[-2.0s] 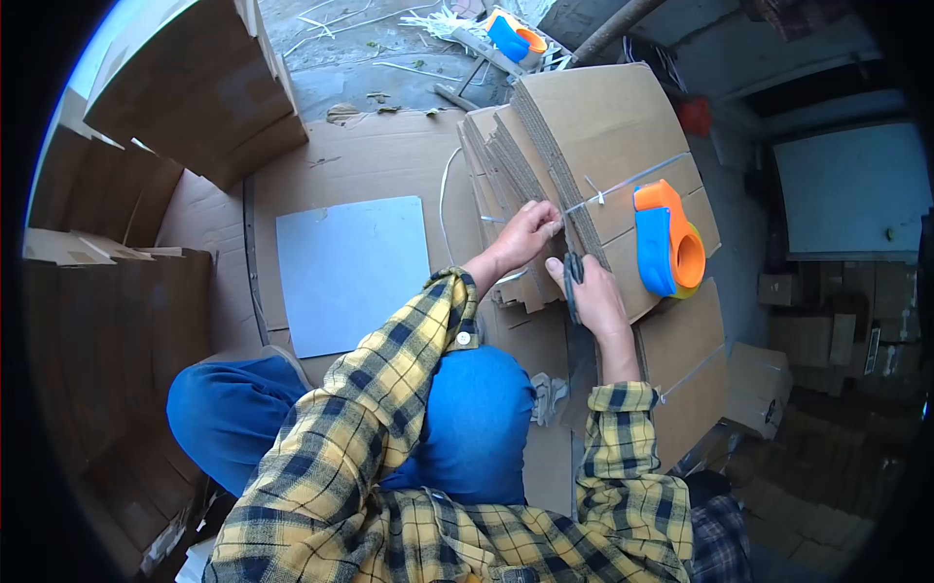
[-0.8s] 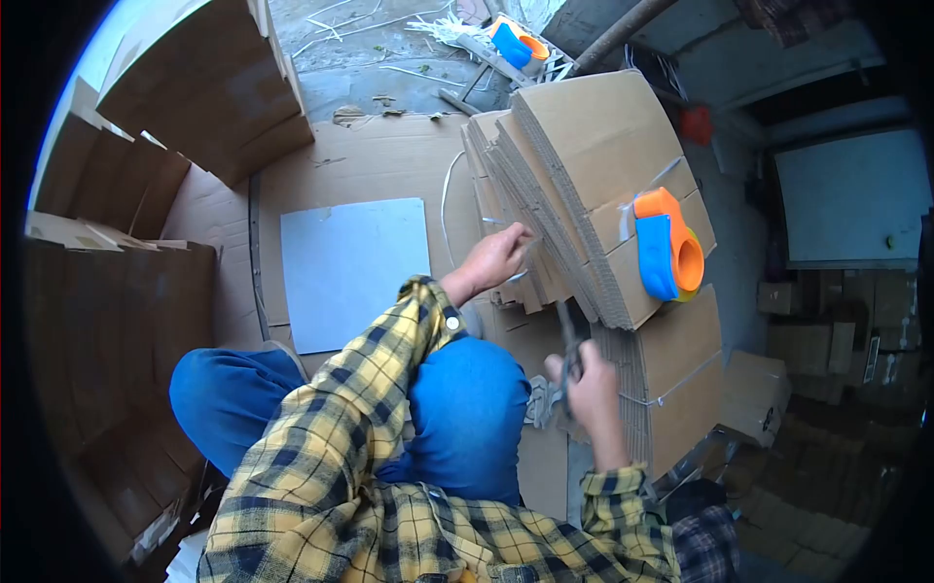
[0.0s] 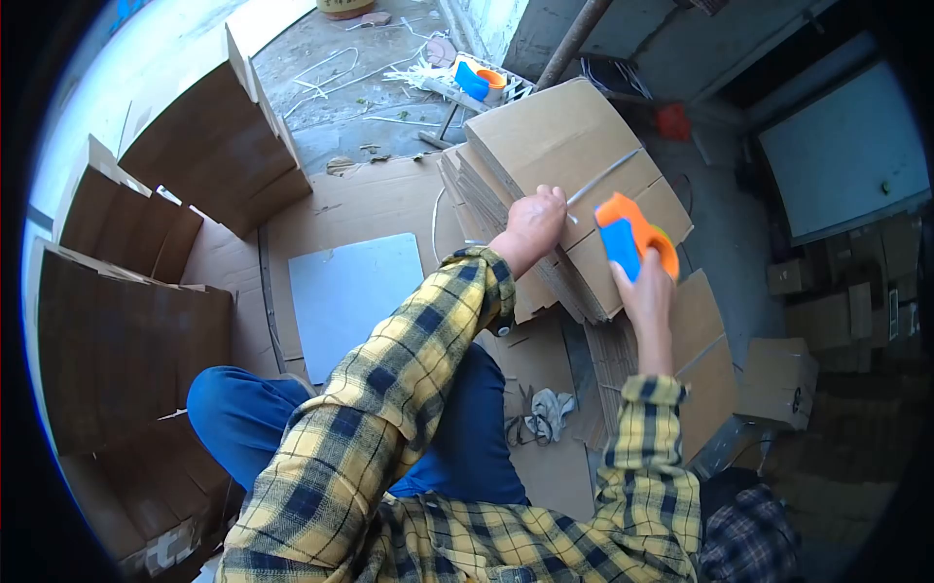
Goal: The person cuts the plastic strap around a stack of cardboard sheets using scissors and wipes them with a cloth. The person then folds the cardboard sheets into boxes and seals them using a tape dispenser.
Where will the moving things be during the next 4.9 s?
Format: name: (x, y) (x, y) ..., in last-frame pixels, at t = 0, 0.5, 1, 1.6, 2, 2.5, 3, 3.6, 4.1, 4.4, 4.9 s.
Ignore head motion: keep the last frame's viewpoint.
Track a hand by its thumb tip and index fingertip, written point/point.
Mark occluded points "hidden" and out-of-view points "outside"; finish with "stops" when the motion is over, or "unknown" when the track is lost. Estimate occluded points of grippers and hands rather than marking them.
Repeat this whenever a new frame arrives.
orange and blue tape dispenser: (633, 239) (692, 377) hidden hidden hidden (695, 378) stops
white plastic strap: (598, 181) (622, 180) (668, 134) hidden hidden hidden hidden hidden hidden hidden hidden
white cloth: (550, 414) (550, 414) (550, 414) (550, 414) (550, 414) (550, 414) (548, 409) (660, 237) (651, 180) (655, 146) (584, 78)
left hand: (555, 213)/(549, 207) (601, 206)/(598, 203) (612, 229)/(594, 173) (611, 234)/(598, 178) (512, 264)/(487, 245) (447, 387)/(436, 343) (426, 392)/(409, 333) (587, 298)/(588, 261) (581, 287)/(585, 242) (579, 283)/(583, 244) (578, 275)/(583, 244)
right hand: (618, 266)/(649, 258) (703, 343)/(727, 341) (704, 130)/(681, 127) (687, 172)/(693, 174) (653, 178)/(671, 172) (552, 406)/(550, 399) (545, 421)/(559, 412) (651, 266)/(668, 247) (637, 200)/(646, 187) (641, 157)/(650, 154) (580, 97)/(587, 85)

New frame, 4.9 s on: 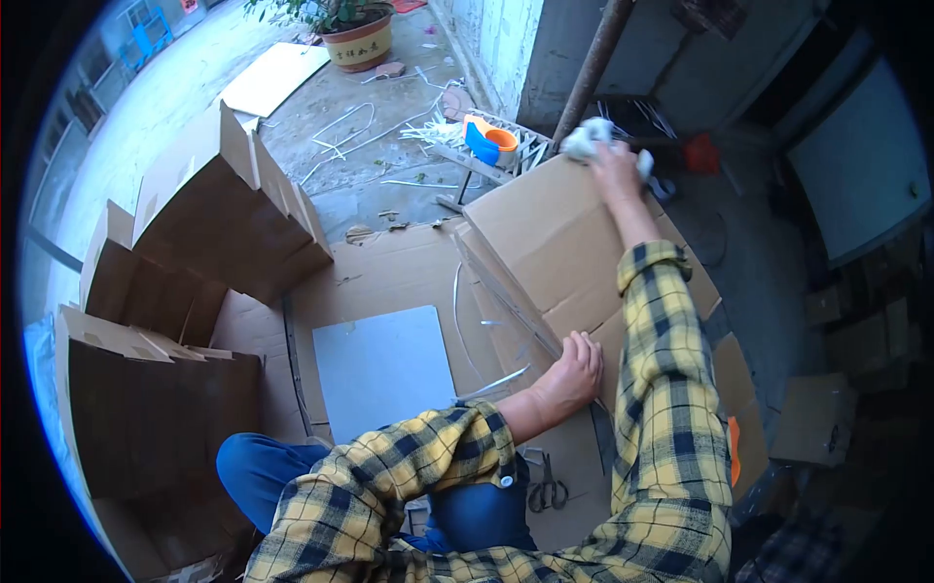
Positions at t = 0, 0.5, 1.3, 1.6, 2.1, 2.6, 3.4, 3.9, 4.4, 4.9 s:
white cloth: (593, 141) (488, 168) (718, 276) (733, 269) (677, 363) (578, 444) (579, 485) stops
foldable cardboard box blank: (576, 251) (576, 251) (576, 251) (576, 251) (576, 251) (576, 251) (576, 251) (576, 251) (614, 258) (613, 260)
left hand: (587, 374)/(594, 340) (586, 379)/(589, 345) (586, 373)/(595, 340) (589, 371)/(599, 340) (586, 369)/(598, 338) (584, 387)/(590, 353) (496, 491)/(487, 470) (491, 491)/(479, 469) (498, 492)/(494, 464) (494, 221)/(467, 198)
right hand: (592, 161)/(598, 146) (503, 180)/(497, 168) (719, 288)/(712, 275) (736, 282)/(743, 271) (671, 369)/(673, 358) (584, 481)/(589, 467) (622, 406)/(636, 405) (645, 379)/(652, 387) (666, 364)/(662, 375) (668, 374)/(662, 374)

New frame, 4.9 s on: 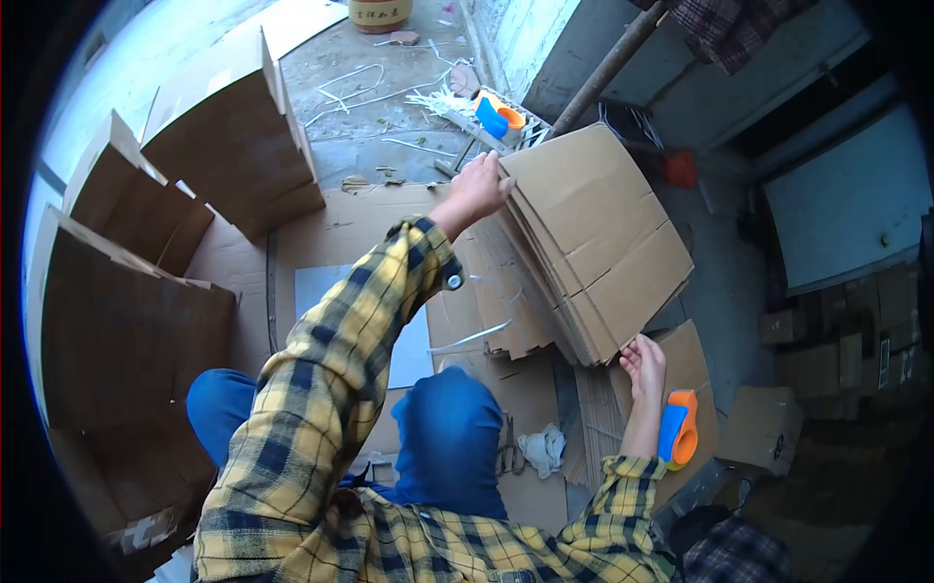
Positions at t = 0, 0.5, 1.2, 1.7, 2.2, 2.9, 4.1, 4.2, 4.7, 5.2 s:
foldable cardboard box blank: (601, 233) (571, 218) (345, 176) (343, 187) (339, 239) (352, 332) (334, 396) stops
left hand: (513, 177)/(490, 154) (456, 167)/(452, 167) (230, 195)/(241, 206) (245, 183)/(255, 206) (264, 260)/(261, 255) (280, 372)/(264, 358) (280, 371)/(240, 368) (298, 376)/(259, 367) (290, 383)/(261, 364) (283, 387)/(261, 367)
right hand: (642, 335)/(636, 336) (658, 317)/(661, 319) (450, 116)/(450, 137) (422, 128)/(429, 149) (433, 249)/(434, 251) (460, 302)/(454, 304) (337, 411)/(351, 400) (332, 421)/(348, 413) (328, 416)/(341, 407) (334, 405)/(340, 404)

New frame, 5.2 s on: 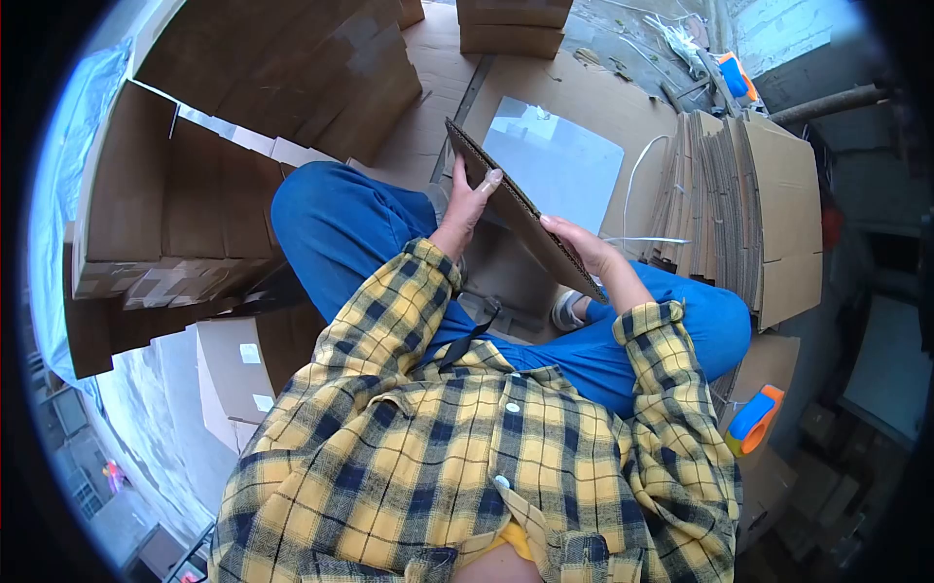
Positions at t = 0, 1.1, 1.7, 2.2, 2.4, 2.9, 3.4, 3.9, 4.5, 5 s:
foldable cardboard box blank: (525, 219) (545, 189) (565, 167) (561, 168) (557, 167) (560, 166) (552, 172) (552, 175) (557, 175) (547, 184)
left hand: (502, 171)/(468, 147) (465, 171)/(468, 131) (495, 150)/(506, 135) (510, 180)/(518, 144) (513, 178)/(513, 144) (537, 191)/(501, 159) (535, 190)/(501, 165) (541, 180)/(523, 118) (531, 158)/(521, 115) (506, 161)/(477, 156)
right hand: (544, 216)/(531, 224) (610, 176)/(612, 174) (627, 152)/(658, 161) (610, 165)/(655, 149) (611, 165)/(649, 148) (626, 162)/(657, 147) (614, 170)/(611, 165) (591, 181)/(595, 183) (606, 177)/(631, 173) (614, 179)/(621, 184)

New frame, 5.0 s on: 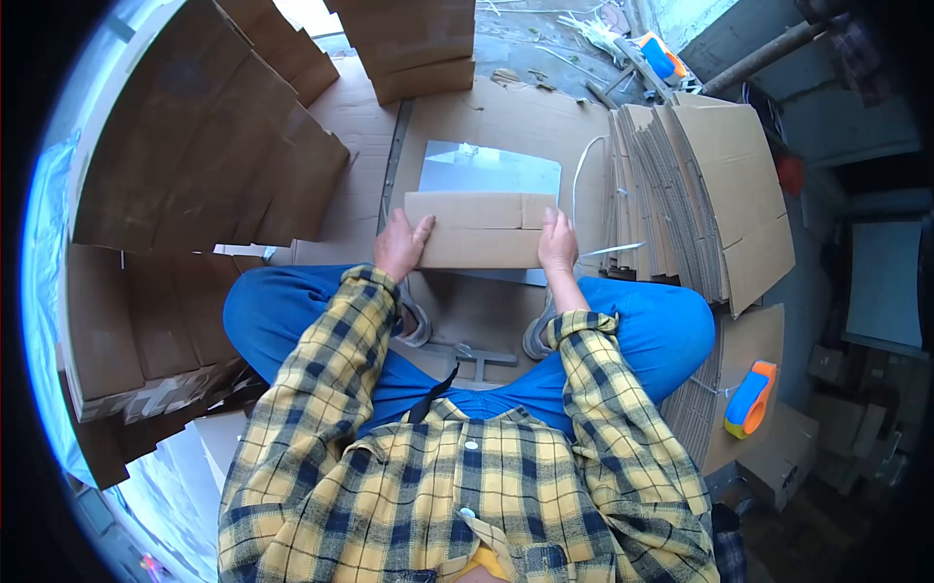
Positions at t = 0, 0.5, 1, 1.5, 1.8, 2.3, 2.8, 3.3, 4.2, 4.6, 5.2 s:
foldable cardboard box blank: (479, 230) (491, 250) (486, 222) (487, 220) (483, 219) (484, 220) (497, 203) stops
taped cardboard box: (219, 440) (219, 440) (219, 440) (219, 440) (219, 440) (219, 440) (219, 440) (219, 440) (219, 440) (217, 485) (223, 482)
left hand: (432, 219)/(405, 219) (454, 272)/(427, 265) (468, 259)/(472, 274) (468, 258)/(478, 278) (470, 257)/(479, 277) (472, 263)/(469, 280) (427, 393)/(428, 333) (362, 410)/(351, 400) (299, 451)/(271, 441) (274, 393)/(267, 388) (283, 406)/(276, 408)
right hand: (546, 207)/(557, 208) (562, 189)/(562, 200) (513, 137)/(519, 144) (503, 143)/(515, 134) (487, 170)/(512, 138) (491, 166)/(508, 136) (501, 245)/(492, 203) (623, 253)/(618, 241) (546, 215)/(556, 215) (542, 219)/(551, 216) (528, 216)/(539, 214)

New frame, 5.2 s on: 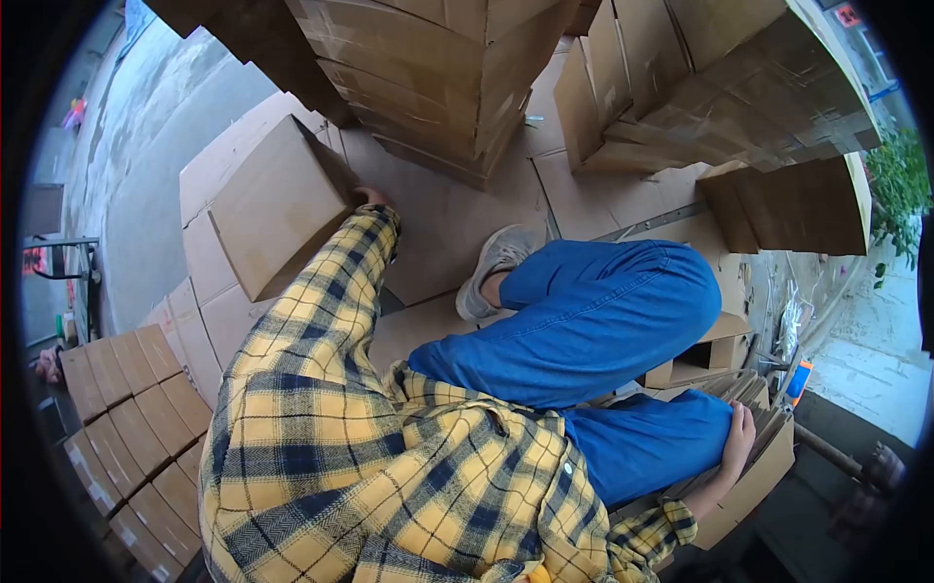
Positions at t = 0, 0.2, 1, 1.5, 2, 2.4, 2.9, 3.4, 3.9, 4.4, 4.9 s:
taped cardboard box: (283, 204) (252, 227) (238, 273) stops
stack of assembled cardboard boxes: (438, 87) (438, 87) (437, 61) (471, 87) (471, 115) (426, 159) (386, 201) (326, 174) stops
taped cardboard box: hidden hidden hidden (362, 9) (334, 37) (318, 70) (323, 80) (360, 18) outside (203, 71) (225, 65)
left hand: (382, 210)/(371, 200) (341, 223)/(330, 214) (333, 103)/(345, 109) (350, 101)/(368, 103) (320, 147)/(337, 147) (317, 191)/(332, 189) (297, 216)/(312, 212) (134, 156)/(155, 133) (147, 3)/outside (64, 198)/(74, 198) (515, 221)/(513, 205)
right hand: (741, 405)/(734, 404) (742, 403)/(734, 403) (786, 246)/(730, 202) (522, 104)/(516, 125) (529, 110)/(499, 129) (474, 137)/(461, 155) (426, 132)/(426, 159) (563, 71)/(557, 68) outside outside (527, 71)/(529, 52)

